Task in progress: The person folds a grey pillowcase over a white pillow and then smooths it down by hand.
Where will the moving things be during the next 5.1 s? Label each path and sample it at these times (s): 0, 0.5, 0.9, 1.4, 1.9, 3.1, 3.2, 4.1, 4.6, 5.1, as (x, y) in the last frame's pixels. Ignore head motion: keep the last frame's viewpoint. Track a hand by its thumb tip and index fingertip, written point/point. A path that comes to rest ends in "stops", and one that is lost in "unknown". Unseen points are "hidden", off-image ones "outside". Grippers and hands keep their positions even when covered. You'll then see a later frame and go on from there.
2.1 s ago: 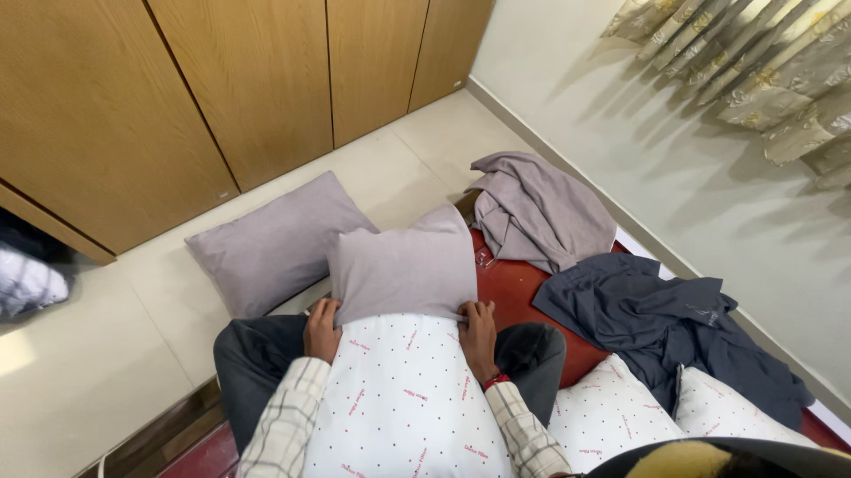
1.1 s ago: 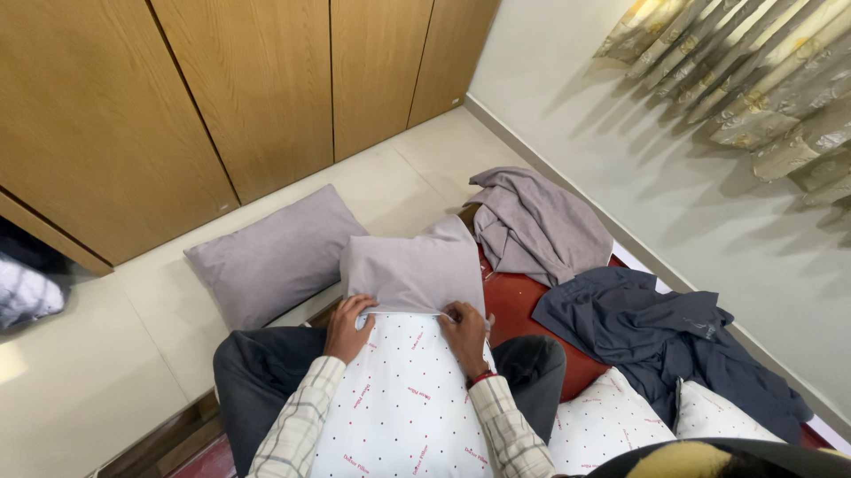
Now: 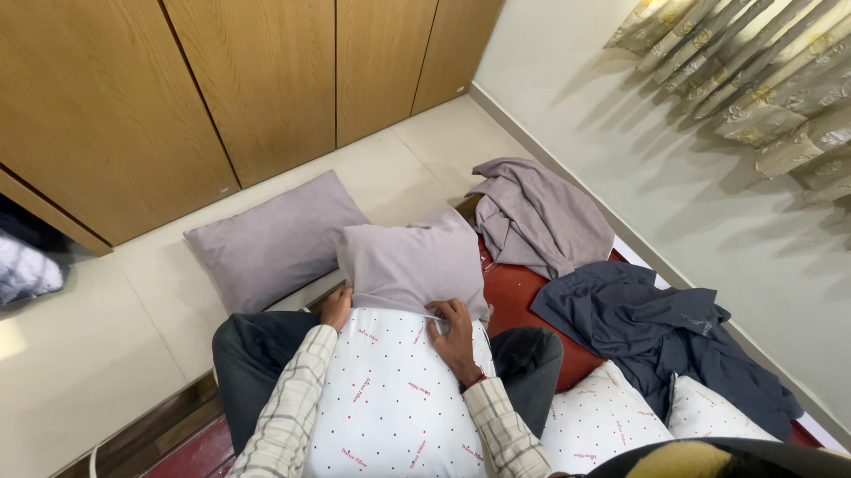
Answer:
white dotted pillow: (400, 388) (409, 376) (409, 371) (413, 371) (409, 380) (414, 383) (409, 384) (404, 388) (400, 385) (400, 394)
left hand: (352, 281)/(351, 284) (349, 305)/(344, 283) (354, 293)/(349, 281) (347, 299)/(338, 284) (352, 307)/(336, 292) (435, 302)/(445, 290) (451, 300)/(461, 290) (432, 304)/(440, 297) (343, 311)/(335, 297) (348, 318)/(343, 302)
right hand: (431, 322)/(429, 309) (348, 363)/(348, 329) (344, 359)/(354, 309) (335, 344)/(353, 301) (352, 350)/(359, 312) (471, 320)/(481, 317) (466, 315)/(468, 320) (459, 330)/(468, 336) (462, 319)/(463, 309) (461, 343)/(462, 332)

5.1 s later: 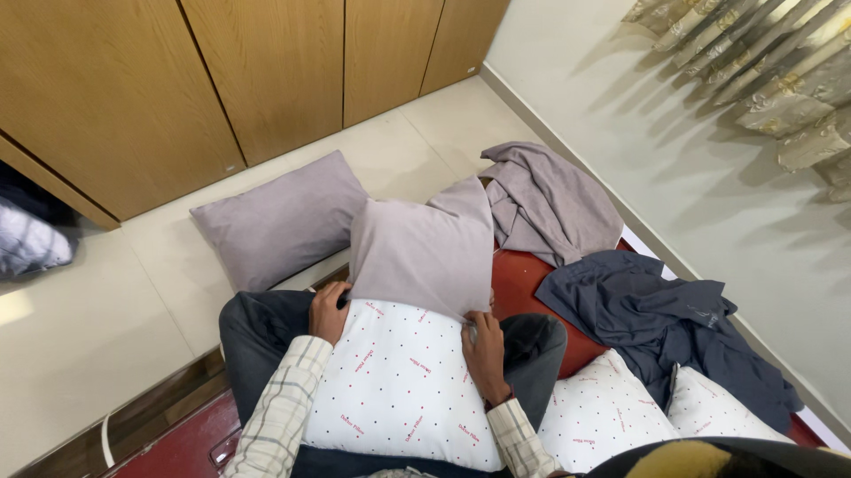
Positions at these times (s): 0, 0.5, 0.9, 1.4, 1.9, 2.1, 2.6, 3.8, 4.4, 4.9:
left hand: (352, 300)/(348, 284) (346, 277)/(353, 264) (360, 261)/(361, 255) (358, 270)/(357, 267) (357, 268)/(356, 264) (359, 270)/(358, 270) (364, 267)/(358, 249) (361, 271)/(358, 268) (364, 275)/(357, 281) (369, 270)/(367, 259)
right hand: (465, 329)/(466, 318) (447, 274)/(451, 259) (448, 276)/(454, 265) (452, 275)/(457, 264) (467, 286)/(465, 287) (466, 296)/(462, 296) (471, 271)/(477, 257) (481, 283)/(479, 283) (468, 288)/(475, 280) (464, 280)/(468, 275)

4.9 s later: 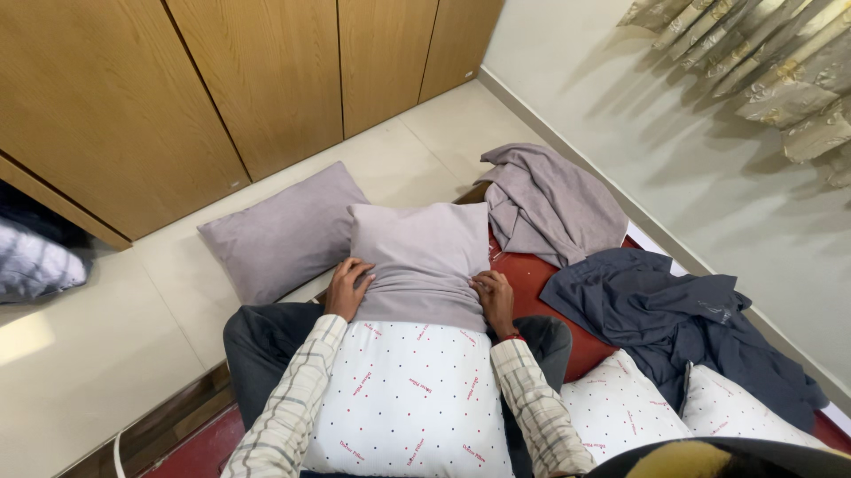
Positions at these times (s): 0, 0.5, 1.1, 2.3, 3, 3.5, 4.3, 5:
left hand: (372, 277)/(371, 266) (371, 270)/(368, 269) (361, 275)/(358, 261) (365, 277)/(354, 276) (361, 276)/(354, 276) (355, 285)/(353, 286) (361, 273)/(358, 282) (358, 266)/(351, 280)
right hand: (469, 283)/(473, 279) (476, 293)/(475, 295) (477, 284)/(475, 287) (470, 287)/(472, 273) (482, 281)/(486, 277) (474, 284)/(476, 280) (474, 286)/(473, 289) (487, 279)/(491, 278)

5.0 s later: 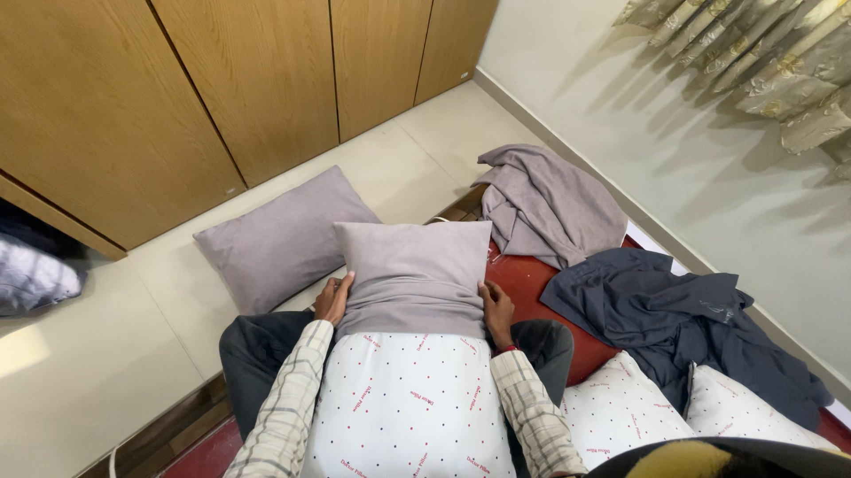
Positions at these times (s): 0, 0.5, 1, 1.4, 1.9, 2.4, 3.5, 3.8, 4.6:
grey pillowcase: (414, 279) (414, 279) (412, 282) (412, 279) (412, 280) (410, 286) (410, 304) stops
white dotted pillow: (410, 401) (410, 403) (409, 405) (408, 401) (409, 402) (406, 408) (408, 414) stops
left hand: (352, 274)/(346, 289) (375, 276)/(347, 277) (350, 292)/(340, 286) (349, 288)/(336, 256) (350, 287)/(349, 288) (350, 282)/(342, 295) (359, 304)/(352, 308) (354, 296)/(354, 309) (358, 304)/(353, 307)
right hand: (482, 284)/(486, 283) (479, 304)/(480, 299) (472, 299)/(475, 299) (477, 295)/(478, 281) (477, 290)/(477, 287) (475, 285)/(485, 280) (472, 297)/(475, 290) (485, 289)/(476, 294) (478, 309)/(465, 314)

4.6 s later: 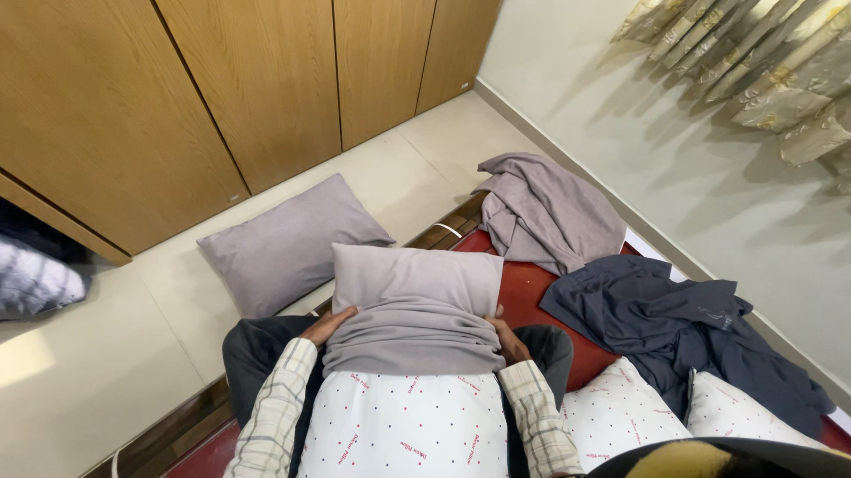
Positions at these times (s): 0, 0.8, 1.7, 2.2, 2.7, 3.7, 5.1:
grey pillowcase: (416, 309) (424, 266) (427, 269) (426, 273) (423, 278) (425, 280) (428, 249)
white dotted pillow: (407, 422) (416, 380) (423, 390) (417, 389) (419, 393) (414, 394) (418, 364)
left hand: (358, 308)/(353, 311) (372, 273)/(354, 269) (418, 279)/(413, 276) (382, 275)/(365, 266) (370, 277)/(352, 276) (361, 268)/(359, 279) (418, 301)/(415, 288)
right hand: (477, 314)/(464, 319) (480, 280)/(488, 269) (444, 275)/(456, 256) (479, 271)/(489, 266) (470, 290)/(480, 312) (490, 282)/(491, 284) (435, 305)/(436, 289)

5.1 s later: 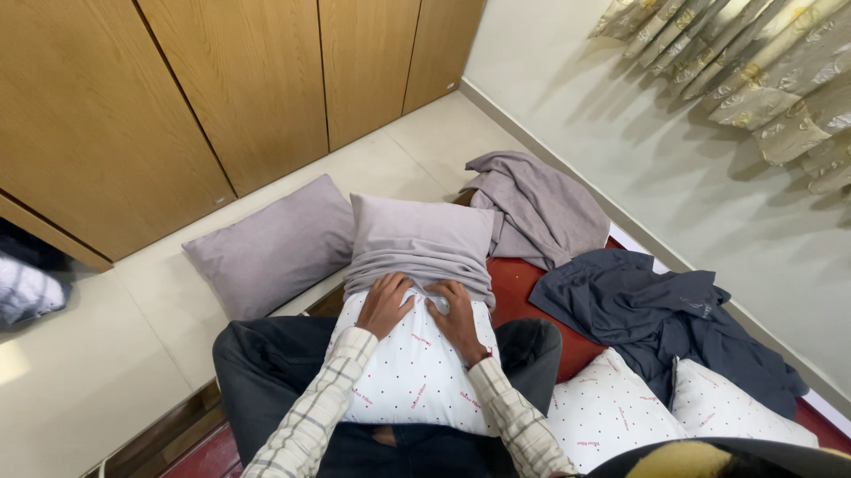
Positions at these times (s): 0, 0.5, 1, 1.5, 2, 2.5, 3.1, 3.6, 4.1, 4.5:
left hand: (412, 299)/(409, 286) (405, 305)/(397, 294) (388, 310)/(375, 297) (378, 313)/(367, 304) (372, 302)/(361, 308) (371, 300)/(365, 304) (374, 299)/(370, 301) (371, 299)/(365, 297) (365, 298)/(360, 296) (364, 297)/(359, 291)
right hand: (429, 303)/(430, 287) (425, 306)/(427, 297) (423, 311)/(427, 305) (426, 318)/(424, 300) (435, 311)/(437, 295) (441, 308)/(442, 294) (452, 306)/(454, 295) (462, 309)/(463, 312) (475, 300)/(477, 304) (481, 301)/(480, 305)

